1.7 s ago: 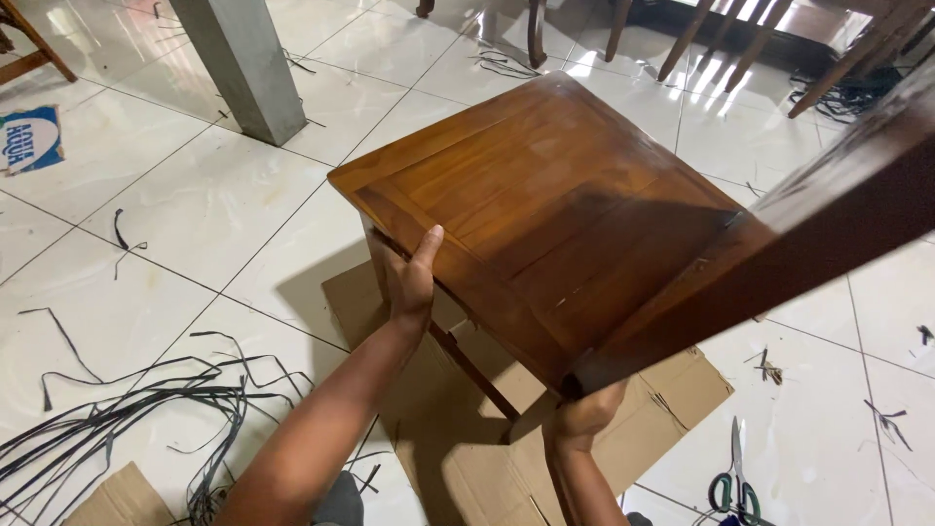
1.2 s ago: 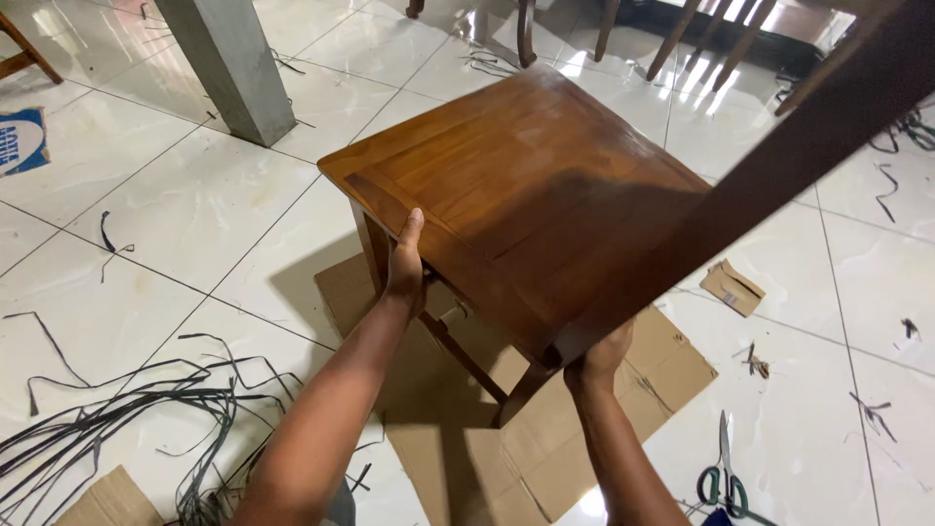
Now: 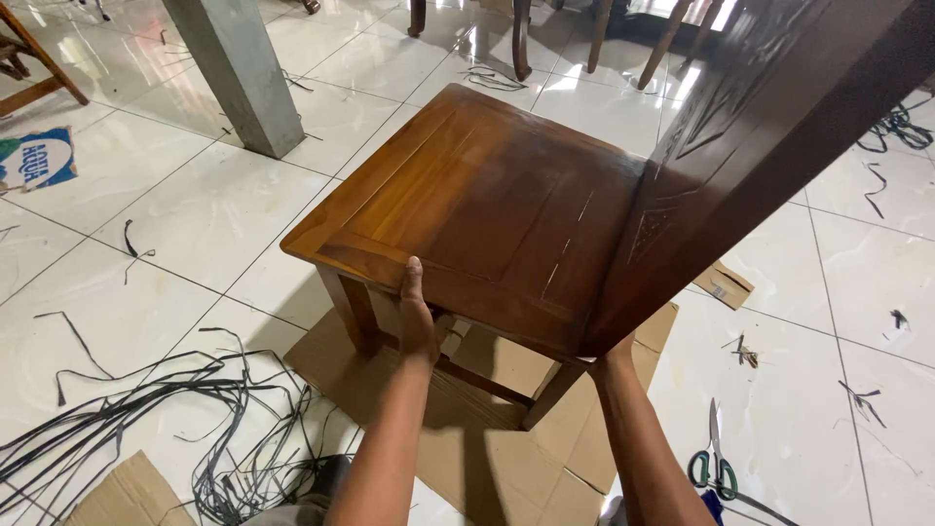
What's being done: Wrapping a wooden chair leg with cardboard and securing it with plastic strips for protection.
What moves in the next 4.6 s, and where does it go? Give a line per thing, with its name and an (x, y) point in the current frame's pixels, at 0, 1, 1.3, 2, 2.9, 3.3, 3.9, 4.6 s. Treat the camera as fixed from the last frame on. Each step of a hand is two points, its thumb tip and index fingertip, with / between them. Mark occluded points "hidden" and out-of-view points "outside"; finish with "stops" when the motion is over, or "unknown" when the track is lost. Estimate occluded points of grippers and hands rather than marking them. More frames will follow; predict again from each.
left hand: (408, 250)/(404, 254) (459, 382)/(454, 378) (476, 474)/(472, 473) (479, 508)/(476, 504) (462, 519)/outside (459, 523)/outside outside outside
right hand: (621, 284)/(609, 284) (561, 398)/(546, 410) (526, 464)/(529, 471) (497, 501)/(500, 499) (468, 516)/(474, 524) (469, 512)/(474, 523) (440, 520)/outside outside

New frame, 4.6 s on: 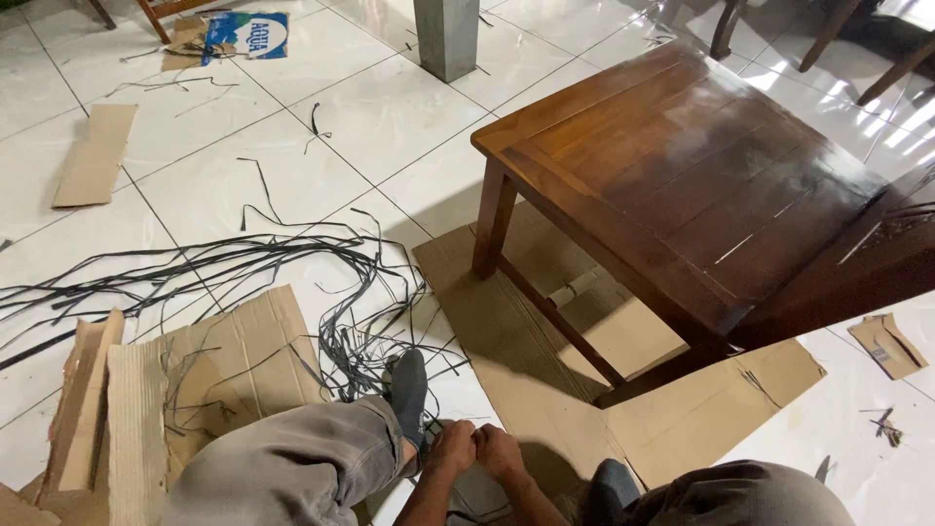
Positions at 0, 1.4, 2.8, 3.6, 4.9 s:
left hand: (467, 442)/(465, 444) (408, 373)/(403, 368) (329, 312)/(320, 311) (374, 342)/(375, 342) (349, 315)/(340, 319)
right hand: (476, 436)/(482, 444) (470, 459)/(475, 433) (433, 475)/(463, 430) (438, 466)/(456, 429) (438, 463)/(460, 428)

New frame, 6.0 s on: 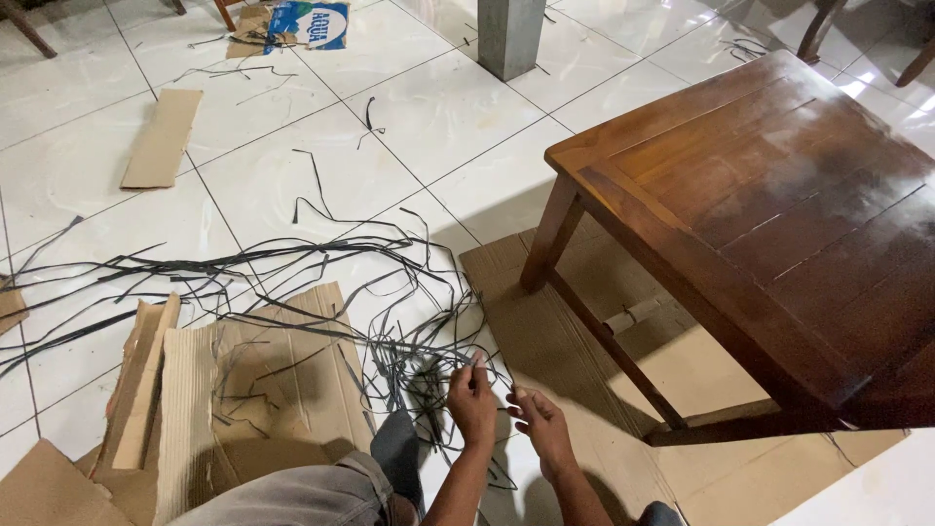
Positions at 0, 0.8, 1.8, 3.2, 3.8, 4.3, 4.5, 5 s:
black plastic strip: (380, 342) (385, 368) hidden hidden hidden hidden hidden hidden
left hand: (479, 366)/(482, 353) (464, 419)/(461, 424) (525, 440)/(522, 450) (515, 463)/(510, 472) (455, 458)/(453, 464) (393, 460)/(397, 472) (381, 470)/(382, 468) (306, 468)/(295, 465)
right hand: (521, 392)/(508, 394) (522, 456)/(522, 464) (549, 486)/(554, 489) (514, 488)/(516, 486) (464, 487)/(463, 470) (404, 492)/(398, 473) (393, 504)/(391, 474) (371, 517)/(374, 483)

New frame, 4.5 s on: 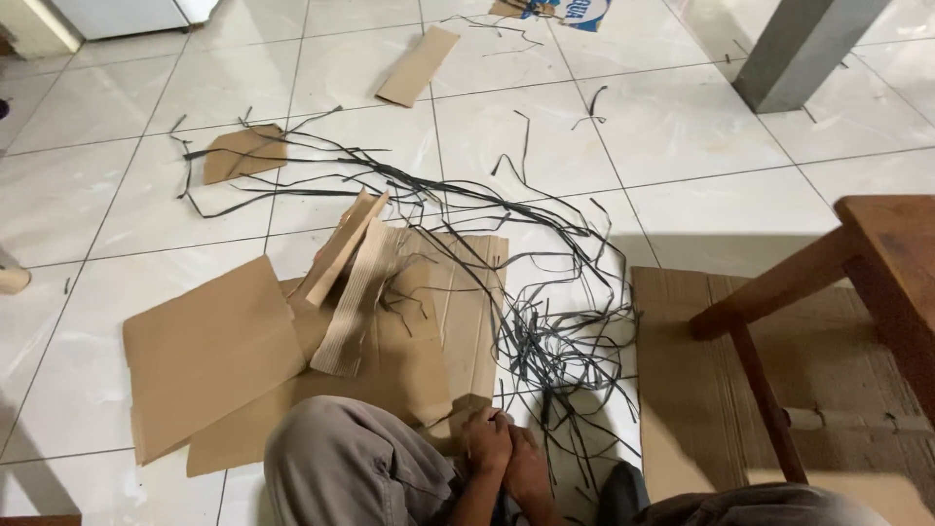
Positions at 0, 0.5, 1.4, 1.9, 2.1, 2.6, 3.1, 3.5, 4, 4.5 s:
corrugated cardboard strip with torn edge: (358, 300) (358, 300) (389, 295) (464, 327) (487, 340) (484, 348) (532, 343) (680, 375) outside outside
left hand: (500, 415)/(500, 414) (442, 377)/(433, 369) (403, 366)/(399, 354) (464, 386)/(451, 370) (491, 406)/(486, 384) (511, 402)/(502, 392) (563, 387)/(528, 365) (688, 475)/(677, 441) outside outside
right hand: (500, 450)/(508, 424) (479, 448)/(489, 422) (482, 446)/(479, 436) (516, 385)/(513, 384) (524, 375)/(506, 389) (543, 394)/(530, 389) (597, 422)/(600, 464) (692, 494)/(667, 489) outside outside

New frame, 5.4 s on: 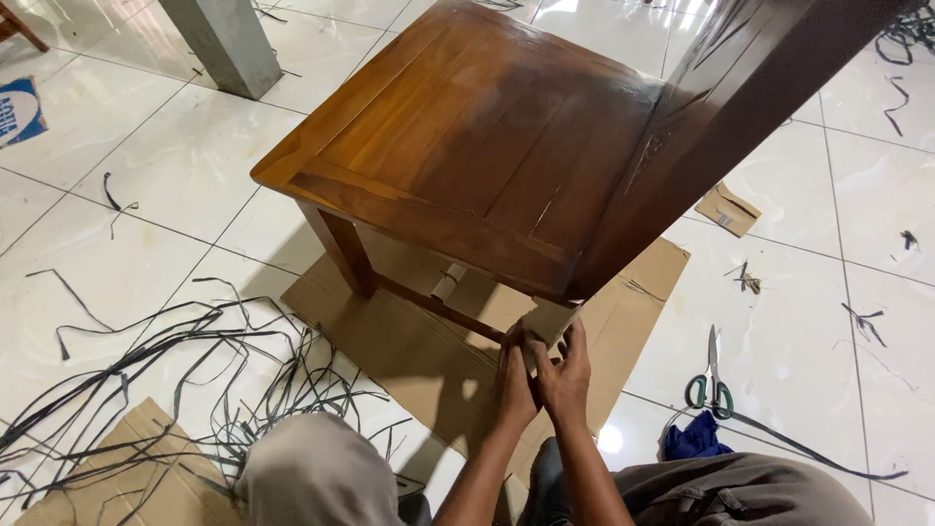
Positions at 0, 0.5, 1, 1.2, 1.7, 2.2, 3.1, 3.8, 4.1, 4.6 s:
corrugated cardboard strip with torn edge: (546, 329) (553, 306) (556, 309) (555, 308) (560, 313) (551, 310) (542, 323) (540, 329) (536, 334) (538, 340)
left hand: (551, 361)/(525, 325) (557, 331)/(542, 308) (553, 337)/(547, 319) (550, 338)/(547, 322) (553, 343)/(547, 321) (548, 332)/(534, 310) (531, 349)/(518, 321) (531, 360)/(512, 322) (529, 369)/(508, 327) (537, 381)/(509, 340)
right hand: (534, 345)/(568, 307) (532, 303)/(572, 274) (534, 304)/(551, 293) (537, 304)/(551, 290) (543, 310)/(558, 289) (528, 307)/(549, 297) (514, 336)/(567, 303) (512, 351)/(566, 323) (515, 363)/(559, 333) (513, 371)/(565, 346)

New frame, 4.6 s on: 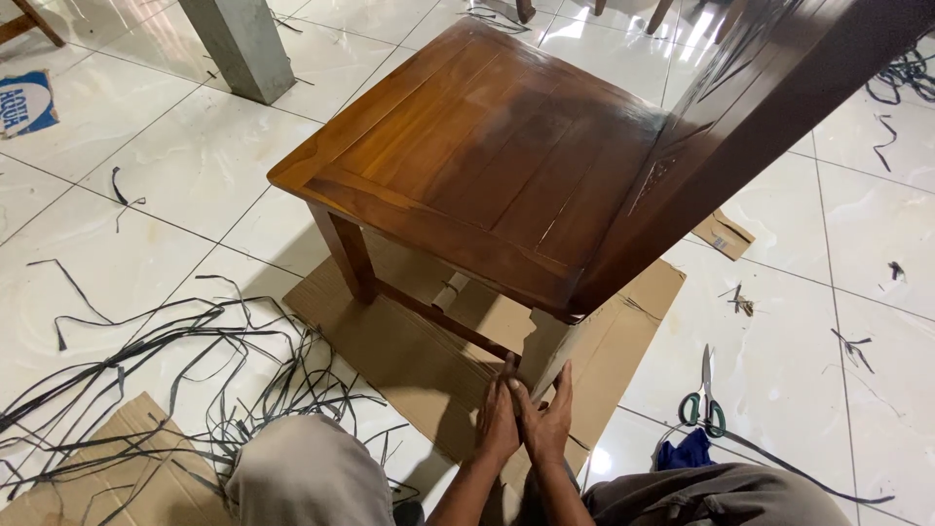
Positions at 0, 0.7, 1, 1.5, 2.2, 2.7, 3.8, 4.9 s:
black plastic strip: hidden hidden hidden hidden hidden hidden (266, 482) (372, 427)
left hand: (537, 397)/(511, 355) (503, 419)/(498, 374) (486, 440)/(475, 400) (436, 459)/(427, 433) (350, 486)/(341, 478) (324, 470)/(308, 461) (293, 509)/(288, 501) (377, 420)/(380, 414)
right hand: (514, 386)/(567, 364) (507, 411)/(559, 403) (498, 439)/(501, 460) (447, 457)/(445, 482) (417, 482)/(424, 494) (425, 478)/(436, 488) (432, 476)/(441, 486) (430, 419)/(424, 431)

